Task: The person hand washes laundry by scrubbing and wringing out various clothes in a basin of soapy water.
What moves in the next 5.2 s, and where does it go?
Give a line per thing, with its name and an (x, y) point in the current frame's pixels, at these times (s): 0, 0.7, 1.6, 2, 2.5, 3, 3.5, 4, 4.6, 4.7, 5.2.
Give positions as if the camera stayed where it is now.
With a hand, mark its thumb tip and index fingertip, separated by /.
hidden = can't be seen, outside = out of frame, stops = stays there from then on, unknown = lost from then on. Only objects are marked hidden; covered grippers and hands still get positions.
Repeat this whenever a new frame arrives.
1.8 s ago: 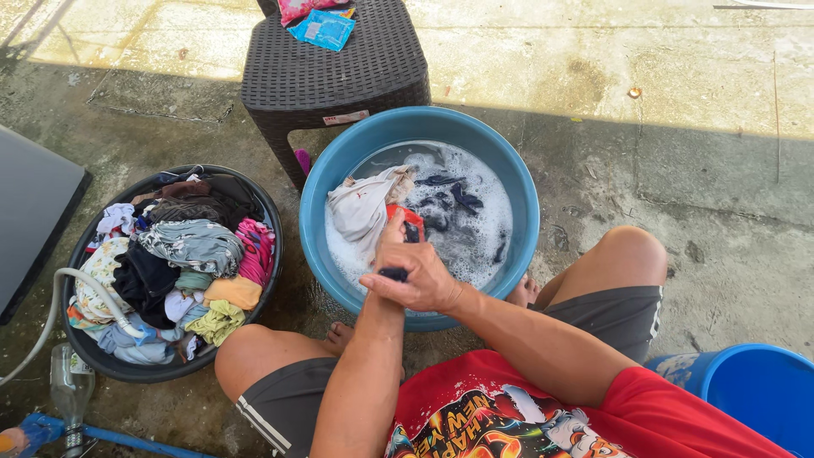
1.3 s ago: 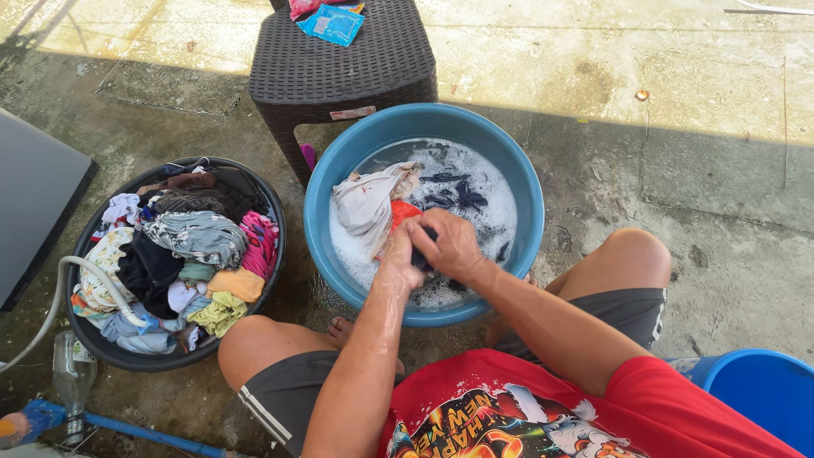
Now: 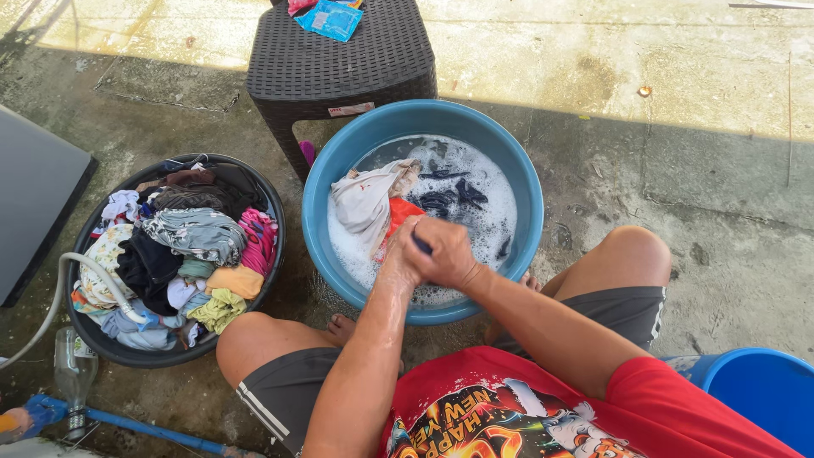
small dark navy garment: (421, 244) (410, 239) (431, 257) (414, 226) (408, 261) (430, 260) (429, 244) (428, 252) (442, 230) (437, 238) (397, 254)
left hand: (423, 216)/(427, 231) (395, 218)/(402, 228) (420, 252)/(407, 256) (385, 214)/(394, 229) (407, 220)/(419, 238) (406, 232)/(416, 242) (426, 215)/(433, 221) (406, 231)/(404, 217) (409, 249)/(402, 257) (405, 250)/(393, 256) (396, 213)/(406, 220)
right hand: (404, 238)/(421, 243) (406, 229)/(403, 237) (443, 255)/(449, 239) (436, 181)/(423, 198) (394, 259)/(399, 259) (426, 224)/(440, 228) (411, 228)/(422, 236) (456, 281)/(448, 236) (461, 235)/(466, 214) (462, 255)/(459, 227) (379, 250)/(387, 269)

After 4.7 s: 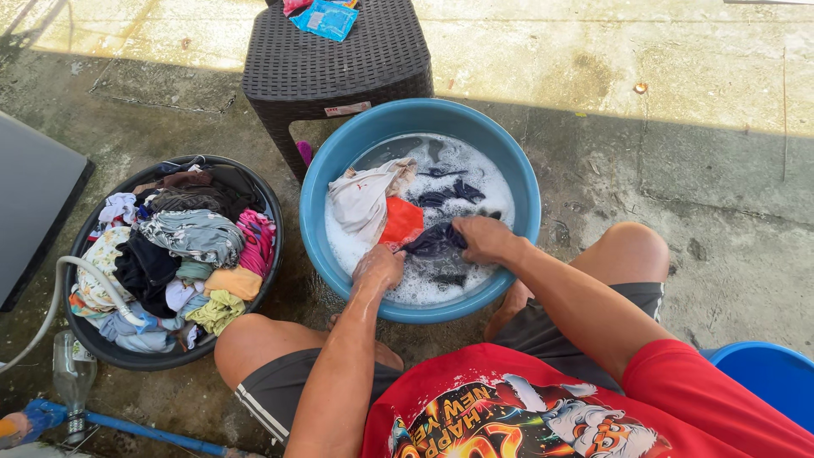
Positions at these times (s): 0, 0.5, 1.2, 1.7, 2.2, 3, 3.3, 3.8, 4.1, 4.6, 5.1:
small dark navy garment: (436, 239) (397, 255) (431, 251) (394, 247) (413, 255) (423, 254) (418, 237) (410, 265) (430, 245) (416, 229) (409, 257)
left hand: (404, 251)/(392, 258) (395, 214)/(405, 222) (430, 256)/(418, 250) (393, 216)/(403, 230) (407, 214)/(415, 223) (352, 220)/(360, 226) (379, 229)/(392, 238) (411, 220)/(416, 232) (404, 226)/(406, 238) (389, 221)/(403, 226) (419, 222)/(425, 221)
right hand: (462, 255)/(458, 228) (379, 251)/(387, 269) (443, 257)/(449, 243) (377, 251)/(381, 265) (393, 259)/(402, 259) (474, 269)/(472, 241) (433, 206)/(427, 212) (392, 277)/(407, 281) (440, 250)/(454, 231) (421, 202)/(418, 211) (392, 258)/(408, 264)

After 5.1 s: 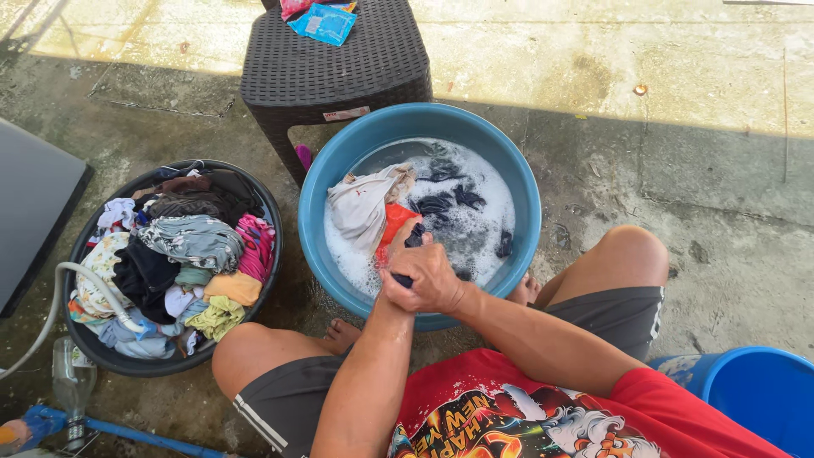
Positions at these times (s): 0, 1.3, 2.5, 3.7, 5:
small dark navy garment: (407, 261) (404, 260) (432, 230) (411, 261) (409, 267)
left hand: (416, 225)/(423, 223) (408, 216)/(416, 225) (389, 225)/(392, 231) (419, 221)/(424, 224) (417, 216)/(431, 223)
right hand: (390, 262)/(406, 268) (389, 288)/(413, 290) (454, 193)/(461, 197) (393, 280)/(412, 284) (400, 263)/(409, 265)

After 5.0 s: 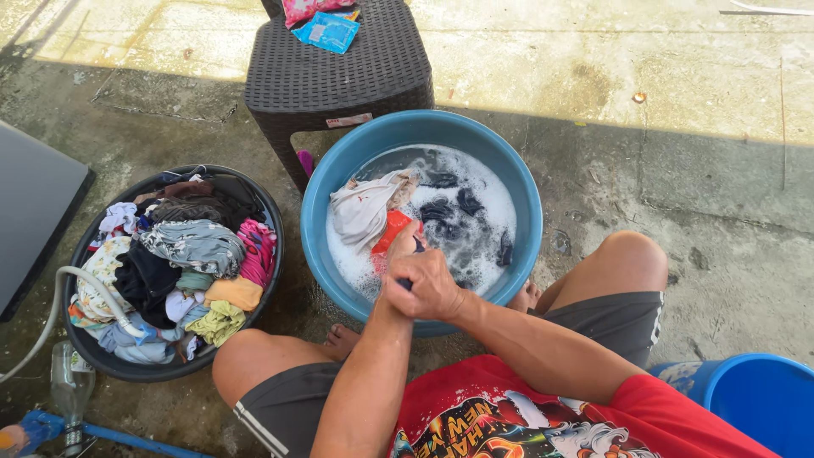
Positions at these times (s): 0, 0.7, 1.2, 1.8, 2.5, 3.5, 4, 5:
small dark navy garment: (408, 268) (425, 231) (427, 247) (427, 254) (437, 248) (409, 243) (415, 259) (408, 252)
left hand: (417, 217)/(431, 224) (387, 231)/(394, 238) (428, 224)/(428, 235) (402, 269)/(388, 255) (424, 220)/(434, 233) (393, 222)/(407, 229) (413, 221)/(424, 223) (401, 218)/(416, 225)
right hand: (400, 264)/(409, 266) (458, 194)/(450, 206) (418, 219)/(426, 229) (433, 254)/(444, 238) (430, 210)/(441, 221) (407, 220)/(407, 235) (398, 269)/(414, 273) (389, 268)/(393, 281)

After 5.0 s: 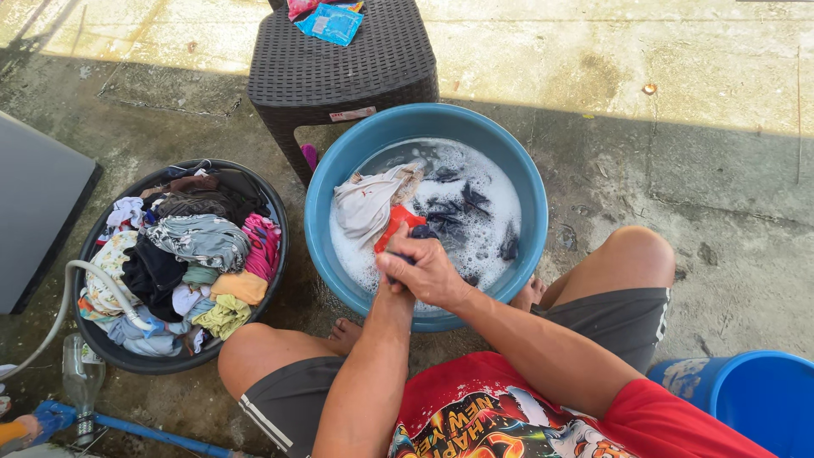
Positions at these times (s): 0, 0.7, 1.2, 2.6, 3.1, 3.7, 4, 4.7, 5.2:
small dark navy garment: (411, 249) (440, 260) (422, 228) (433, 241) (430, 250) (406, 245) (410, 247) (423, 227) (404, 255)
left hand: (404, 215)/(420, 222) (437, 252)/(426, 229) (375, 204)/(377, 205) (426, 219)/(431, 226) (419, 236)/(411, 241) (400, 220)/(419, 226) (416, 219)/(434, 225) (399, 229)/(406, 241) (417, 219)/(425, 231)
right hand: (391, 265)/(396, 278) (421, 214)/(436, 229) (469, 254)/(478, 238) (424, 212)/(425, 215) (430, 235)/(450, 229) (396, 244)/(403, 261) (409, 238)/(415, 246) (457, 181)/(457, 202) (387, 256)/(401, 264)

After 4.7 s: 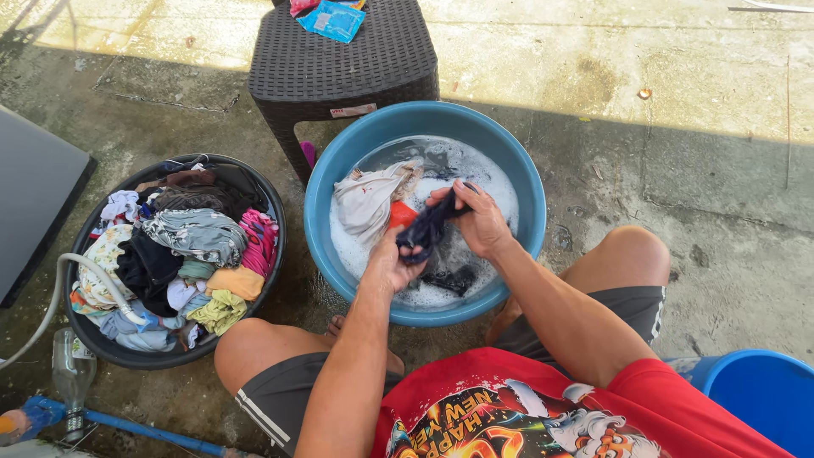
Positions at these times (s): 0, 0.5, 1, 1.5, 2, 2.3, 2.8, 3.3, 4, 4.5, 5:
small dark navy garment: (426, 228) (407, 255) (438, 269) (428, 238) (425, 251) (425, 249) (427, 223) (438, 221) (414, 229) (372, 244) (318, 254)
left hand: (402, 230)/(409, 241) (420, 220)/(428, 232) (430, 257)/(424, 260) (424, 212)/(438, 223) (407, 231)/(408, 243) (444, 271)/(415, 239) (408, 213)/(413, 198) (443, 228)/(434, 204) (418, 239)/(408, 211) (377, 247)/(358, 221) (318, 256)/(312, 233)
right hand: (461, 182)/(461, 203) (391, 256)/(404, 263) (437, 260)/(448, 252) (420, 227)/(418, 238) (430, 250)/(436, 239) (413, 241)/(425, 245) (439, 199)/(424, 205) (438, 193)/(415, 193) (404, 188)/(419, 216) (358, 230)/(358, 241) (304, 230)/(314, 238)

